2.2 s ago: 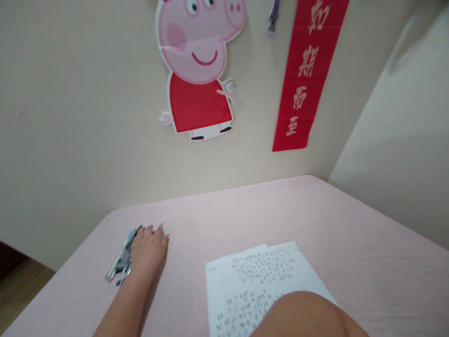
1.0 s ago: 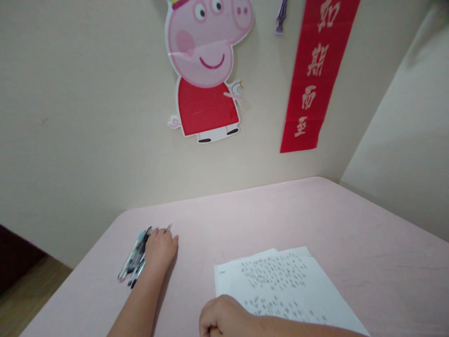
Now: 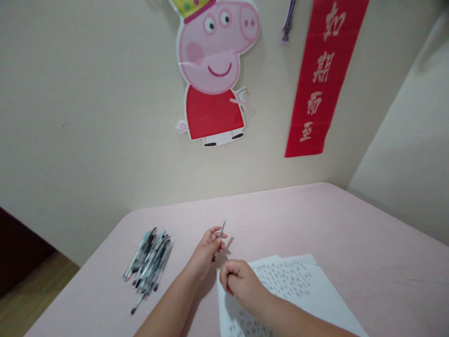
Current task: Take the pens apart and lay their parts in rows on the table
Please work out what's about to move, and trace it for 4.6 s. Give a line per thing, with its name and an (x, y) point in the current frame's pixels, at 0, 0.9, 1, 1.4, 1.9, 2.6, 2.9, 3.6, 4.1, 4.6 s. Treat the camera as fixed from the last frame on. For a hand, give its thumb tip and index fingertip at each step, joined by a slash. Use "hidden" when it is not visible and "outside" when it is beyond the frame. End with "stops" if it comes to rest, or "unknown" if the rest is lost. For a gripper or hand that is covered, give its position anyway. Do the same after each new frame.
clear pen (barrel): (219, 241) (225, 247) (224, 248) (191, 241) (184, 245) (173, 253) stops
handwritten paper sheets: (284, 296) (284, 296) (284, 296) (284, 296) (284, 296) (284, 296) (284, 296) (285, 309) (262, 305) (256, 296)
left hand: (224, 238)/(221, 228) (231, 248)/(234, 248) (231, 249)/(234, 249) (195, 237)/(196, 242) (163, 238)/(161, 238) (167, 267)/(170, 251) (167, 257)/(168, 245) (222, 285)/(225, 256) (206, 278)/(208, 254) (210, 270)/(209, 256)
right hand: (232, 286)/(227, 289) (235, 238)/(234, 242) (233, 242)/(231, 241) (234, 245)/(233, 240) (235, 246)/(232, 240) (236, 246)/(233, 240) (237, 246)/(231, 241) (234, 259)/(237, 262) (248, 263)/(248, 264) (246, 264)/(246, 263)

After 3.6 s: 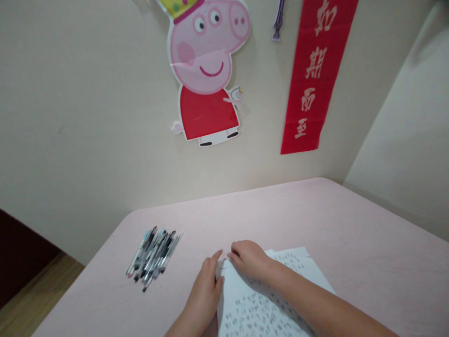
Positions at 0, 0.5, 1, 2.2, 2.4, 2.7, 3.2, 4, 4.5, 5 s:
clear pen (barrel): (172, 252) (172, 252) (172, 252) (178, 236) (186, 235) (198, 232) (225, 240) (223, 240) stops
handwritten paper sheets: (272, 298) (254, 296) (250, 289) stops
left hand: (218, 279)/(221, 252) (203, 273)/(205, 251) (207, 265)/(206, 253) (176, 240)/(178, 242) (178, 239)/(179, 241) (195, 235)/(198, 237) (228, 243)/(230, 244) (228, 243)/(228, 248) (228, 243)/(229, 250) (227, 244)/(228, 237)
right hand: (230, 254)/(233, 258) (243, 258)/(243, 259) (241, 259)/(242, 258) (230, 259)/(227, 258) (227, 256)/(223, 255) (230, 244)/(224, 240) (231, 237)/(230, 238) stops

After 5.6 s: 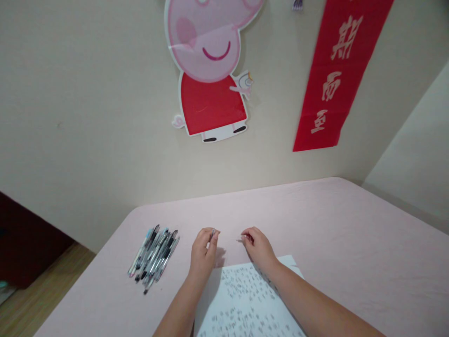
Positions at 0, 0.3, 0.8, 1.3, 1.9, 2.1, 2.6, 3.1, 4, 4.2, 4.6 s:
clear pen (barrel): (210, 241) (212, 248) (216, 244) stops
small black pen end cap: hidden (223, 262) (229, 251) (236, 254) (234, 249) (234, 250) (235, 249) (235, 244) stops
left hand: (217, 234)/(221, 235) (208, 229)/(213, 231) (209, 231)/(212, 237) (222, 241)/(222, 236) (221, 239)/(221, 238) (222, 239)/(222, 238) (222, 239)/(221, 238) (225, 243)/(222, 238) (225, 240)/(222, 242) stops
right hand: (244, 237)/(241, 237) (245, 240)/(241, 239) (235, 244)/(236, 256) (235, 249)/(237, 258) (234, 247)/(235, 253) (234, 248)/(235, 257) (235, 246)/(236, 255) (237, 247)/(236, 247) (234, 248)/(233, 247) (236, 242)/(234, 253) (235, 250)/(234, 246)

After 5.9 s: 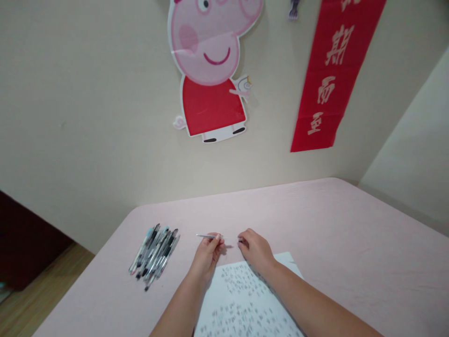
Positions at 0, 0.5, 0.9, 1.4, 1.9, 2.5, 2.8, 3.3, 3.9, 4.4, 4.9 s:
clear pen (barrel): (212, 237) (216, 237) (195, 236) (215, 237) (227, 244) (232, 243) (234, 242) (229, 242) (228, 235) hidden hidden
thin black ink refill: hidden hidden (226, 234) (232, 231) (232, 231) (232, 231) (232, 231) (230, 232) (226, 226) (251, 202) (279, 190)
left hand: (221, 235)/(218, 236) (225, 238)/(223, 239) (199, 230)/(199, 233) (221, 234)/(221, 235) (234, 245)/(231, 245) (233, 258)/(234, 261) stops
right hand: (241, 243)/(237, 240) (238, 245)/(230, 239) (245, 237)/(238, 235) (251, 232)/(245, 231) (234, 250)/(230, 247) (246, 247)/(241, 246) (245, 244)/(243, 239) (238, 243)/(231, 229) (235, 237)/(223, 230) (259, 214)/(250, 203) (282, 200)/(278, 191)

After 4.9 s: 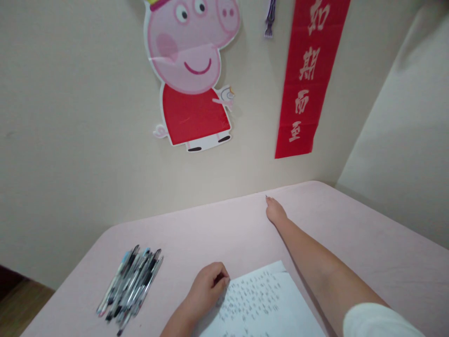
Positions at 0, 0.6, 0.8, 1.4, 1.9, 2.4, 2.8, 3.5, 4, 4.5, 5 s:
left hand: (226, 280)/(227, 285) (226, 279)/(227, 284) (226, 279)/(227, 284) (225, 278)/(227, 282) (225, 278)/(227, 282) (225, 277)/(227, 281) (224, 277)/(226, 281) (223, 272)/(226, 275) (222, 271)/(226, 274) (176, 265)/(179, 266) (152, 274)/(155, 273)
right hand: (270, 207)/(266, 197) (269, 204)/(266, 194) (271, 208)/(270, 199) (267, 217)/(266, 208) (266, 211)/(267, 202) (265, 210)/(265, 203) (253, 234)/(248, 223) (237, 272)/(234, 274) (234, 272)/(233, 276) (236, 271)/(234, 276) (234, 272)/(236, 280)

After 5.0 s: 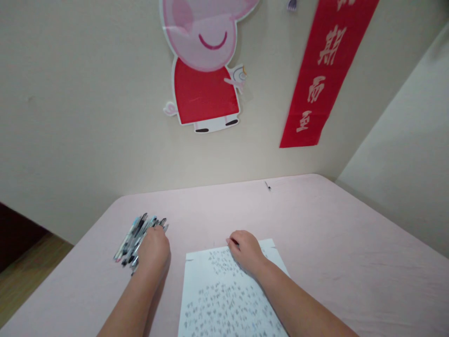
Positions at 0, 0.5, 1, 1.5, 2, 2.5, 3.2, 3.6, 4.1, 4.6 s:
handwritten paper sheets: (234, 292) (228, 294) (224, 280) stops
gray translucent pen: (159, 227) (187, 222) (216, 224) (218, 226) stops
left hand: (160, 234)/(161, 234) (182, 224)/(185, 225) (215, 227)/(218, 226) (217, 229)/(218, 231) (218, 230)/(220, 231) (220, 233)/(220, 228) (217, 228)/(219, 231) (216, 229)/(218, 230) (217, 230)/(218, 228) (217, 228)/(220, 232)
right hand: (229, 240)/(231, 246) (221, 255)/(222, 254) (221, 223)/(222, 222) (226, 216)/(222, 217) (229, 216)/(223, 218) (230, 215)/(224, 217) (230, 214)/(225, 216) stops

